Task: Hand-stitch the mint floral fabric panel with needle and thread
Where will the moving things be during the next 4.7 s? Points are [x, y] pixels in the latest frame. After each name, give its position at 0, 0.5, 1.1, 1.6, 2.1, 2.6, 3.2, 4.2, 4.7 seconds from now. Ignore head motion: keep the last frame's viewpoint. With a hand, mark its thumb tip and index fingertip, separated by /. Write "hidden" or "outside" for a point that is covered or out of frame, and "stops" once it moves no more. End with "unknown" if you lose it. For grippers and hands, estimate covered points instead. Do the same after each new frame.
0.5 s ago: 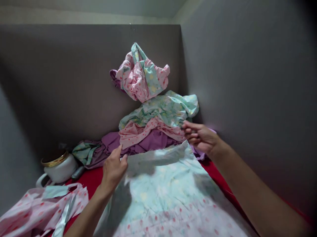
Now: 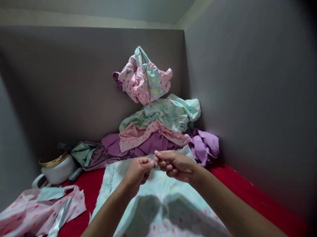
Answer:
needle with white thread: [155, 160] [152, 142] [154, 151] [159, 150] [156, 147] [159, 161] [177, 135] [193, 130] [164, 159]
right hand: [154, 152]/[157, 159] [173, 134]/[176, 138] [164, 142]/[168, 147] [173, 140]/[176, 145] [172, 137]/[175, 142] [157, 154]/[159, 162] [202, 117]/[206, 120] [201, 118]/[205, 123] [166, 146]/[173, 154]

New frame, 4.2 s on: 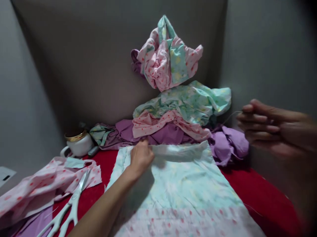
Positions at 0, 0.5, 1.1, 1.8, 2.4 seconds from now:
needle with white thread: [223, 122] [180, 150] [173, 149] [182, 134] [174, 148]
left hand: [153, 142]/[152, 137] [170, 146]/[172, 155] [171, 147]/[166, 132] [148, 142]/[146, 139] [166, 146]/[165, 152]
right hand: [240, 107]/[245, 114] [186, 137]/[193, 146] [180, 142]/[189, 151] [226, 115]/[231, 121] [183, 138]/[186, 149]

